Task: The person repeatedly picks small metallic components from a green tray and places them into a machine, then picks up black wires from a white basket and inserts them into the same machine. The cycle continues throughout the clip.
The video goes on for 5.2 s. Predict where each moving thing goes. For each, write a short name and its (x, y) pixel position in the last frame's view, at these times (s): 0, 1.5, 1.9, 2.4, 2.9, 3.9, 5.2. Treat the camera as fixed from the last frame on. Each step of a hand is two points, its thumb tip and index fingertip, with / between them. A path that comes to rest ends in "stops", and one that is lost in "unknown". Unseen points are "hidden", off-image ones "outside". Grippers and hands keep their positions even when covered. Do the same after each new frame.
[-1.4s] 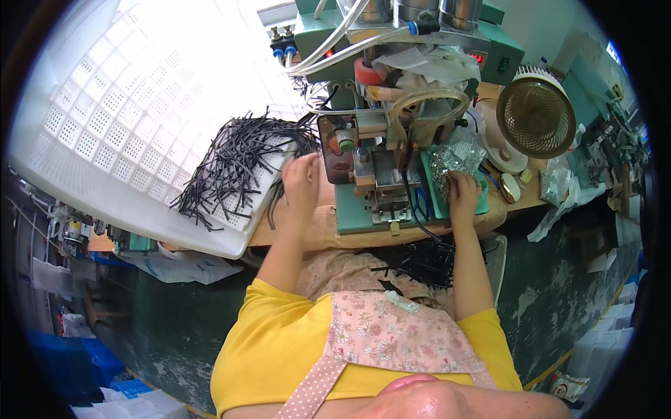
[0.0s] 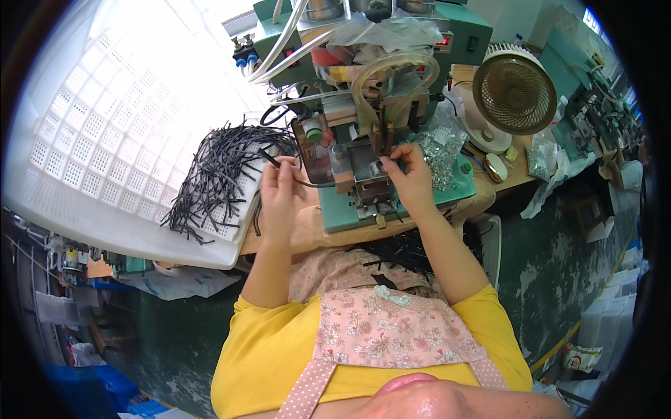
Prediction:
black strap: (291, 177) (397, 201) (397, 201) (397, 201) hidden hidden hidden
black strap: hidden hidden hidden (287, 156) (397, 211) (403, 200) hidden
left hand: (285, 165)/(294, 166) (295, 165)/(287, 164) (293, 178)/(288, 176) (278, 162)/(278, 145) (394, 200)/(400, 190) (266, 174)/(265, 169) (394, 202)/(400, 189)
right hand: (382, 162)/(390, 156) (438, 170)/(437, 166) (437, 170)/(438, 165) (392, 162)/(396, 154) (423, 155)/(429, 149) (438, 166)/(438, 160) (396, 160)/(403, 153)

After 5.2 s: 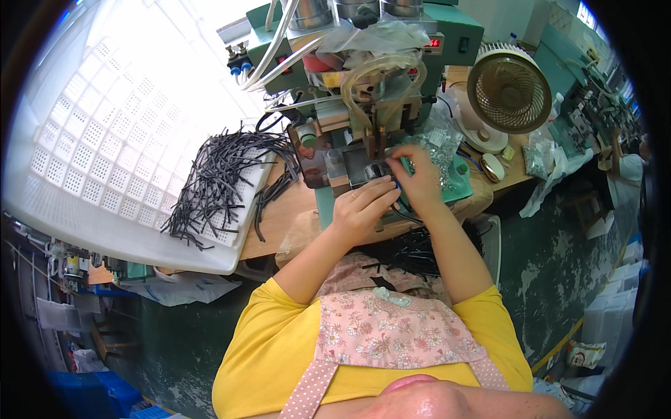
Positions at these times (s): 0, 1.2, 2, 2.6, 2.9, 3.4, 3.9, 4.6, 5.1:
black strap: hidden hidden (256, 179) (384, 223) (395, 217) (400, 214) (395, 206) (395, 206) hidden
black strap: hidden hidden hidden hidden hidden hidden hidden (263, 174) (293, 135)
small metal clip: hidden hidden hidden hidden hidden hidden hidden (419, 170) (373, 167)
left hand: (390, 205)/(396, 192) (305, 164)/(299, 156) (243, 170)/(238, 165) (376, 212)/(383, 201) (393, 206)/(394, 196) (392, 210)/(396, 198) (283, 163)/(282, 153) (274, 180)/(260, 172) (299, 142)/(308, 135)
right hand: (391, 164)/(398, 156) (431, 168)/(434, 166) (397, 163)/(398, 154) (400, 160)/(407, 150) (450, 158)/(455, 149) (433, 177)/(433, 172) (434, 168)/(433, 163) (420, 169)/(425, 165) (376, 166)/(384, 160)

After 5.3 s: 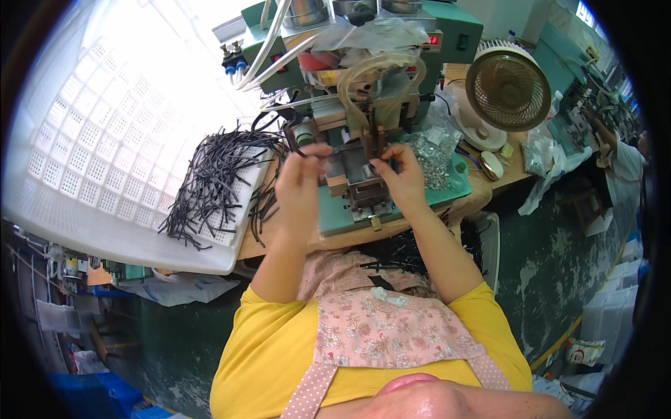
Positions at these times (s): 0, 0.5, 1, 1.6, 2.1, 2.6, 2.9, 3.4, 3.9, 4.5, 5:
black strap: (298, 152) (392, 213) (390, 205) (390, 205) (390, 205) hidden hidden hidden hidden hidden hidden
black strap: hidden hidden hidden hidden (256, 158) (287, 135) (292, 149) (390, 212) (389, 207) stops
small metal clip: hidden hidden hidden hidden (402, 153) (381, 158) (371, 164) (370, 170) hidden hidden hidden
left hand: (310, 155)/(319, 151) (385, 204)/(392, 193) (349, 196)/(353, 189) (277, 157)/(273, 157) (267, 164)/(256, 153) (299, 143)/(308, 136) (307, 150)/(314, 143) (383, 200)/(391, 187) (349, 197)/(352, 190) (269, 168)/(267, 170) (277, 174)/(274, 165)
right hand: (371, 164)/(382, 156) (437, 164)/(439, 155) (420, 170)/(420, 163) (433, 164)/(433, 159) (404, 159)/(405, 150) (384, 161)/(386, 154) (372, 164)/(380, 157) (437, 169)/(439, 162) (426, 167)/(426, 164) (430, 167)/(432, 164) (403, 162)/(403, 153)

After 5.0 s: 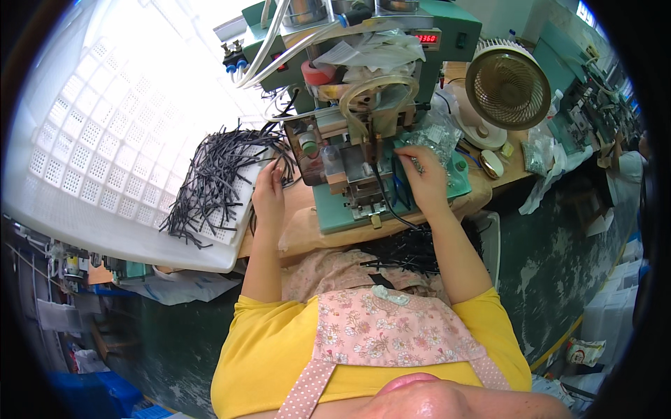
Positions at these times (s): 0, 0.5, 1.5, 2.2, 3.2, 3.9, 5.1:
black strap: (279, 158) (390, 209) (394, 202) (394, 202) hidden hidden hidden
black strap: hidden hidden hidden (265, 165) (395, 210) (392, 201) hidden
small metal clip: (396, 153) (375, 159) hidden hidden hidden hidden hidden
left hand: (277, 172)/(275, 163) (385, 203)/(392, 189) (294, 177)/(291, 172) (270, 172)/(271, 166) (389, 199)/(393, 189) (284, 172)/(278, 170) (366, 195)/(373, 182)
right hand: (403, 161)/(403, 151) (384, 158)/(393, 152) (423, 165)/(422, 159) (421, 164)/(421, 159) (434, 160)/(436, 153) (431, 162)/(432, 159) (375, 161)/(383, 153)

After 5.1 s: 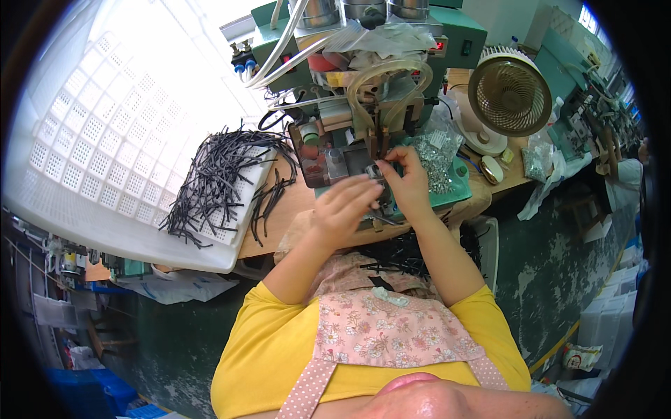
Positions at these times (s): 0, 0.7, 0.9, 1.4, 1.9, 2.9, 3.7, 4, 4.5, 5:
black strap: (377, 216) (396, 214) (392, 207) (392, 207) (392, 207) hidden hidden hidden hidden hidden
black strap: hidden hidden hidden (271, 154) (286, 173) (394, 214) (390, 206) (390, 206) (390, 206) hidden
black strap: hidden hidden hidden hidden hidden hidden hidden (283, 162) (289, 164) (304, 142)
small metal clip: hidden hidden hidden hidden hidden hidden hidden hidden (408, 159) (375, 164)
left hand: (369, 198)/(377, 186) (385, 204)/(391, 193) (302, 170)/(299, 163) (271, 166)/(267, 164) (293, 176)/(295, 166) (390, 204)/(396, 192) (290, 164)/(286, 155) (278, 169)/(280, 165) (296, 167)/(303, 164) (313, 148)/(322, 147)
right hand: (378, 165)/(386, 157) (428, 172)/(426, 165) (430, 168)/(431, 163) (428, 170)/(430, 167) (415, 167)/(416, 161) (434, 173)/(435, 167) (428, 169)/(429, 165) (428, 169)/(430, 166) (407, 161)/(413, 157) (377, 165)/(385, 158)

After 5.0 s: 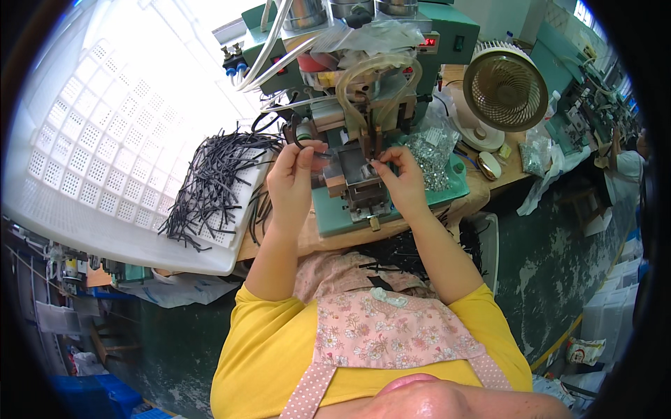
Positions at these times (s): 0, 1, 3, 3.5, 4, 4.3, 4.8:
black strap: (298, 144) (388, 204) hidden hidden hidden hidden hidden
black strap: hidden hidden hidden hidden (268, 160) (270, 171) (374, 216)
small metal clip: hidden hidden hidden hidden hidden (410, 159) (369, 164)
left hand: (307, 149)/(316, 148) (327, 186)/(322, 177) (388, 203)/(394, 192) (277, 177)/(271, 178) (270, 161)/(271, 156) (275, 173)/(280, 165) (365, 199)/(372, 187)
right hand: (373, 164)/(380, 157) (424, 167)/(422, 162) (429, 169)/(429, 164) (427, 166)/(424, 158) (429, 166)/(430, 161) (412, 164)/(413, 159) (372, 162)/(382, 155)

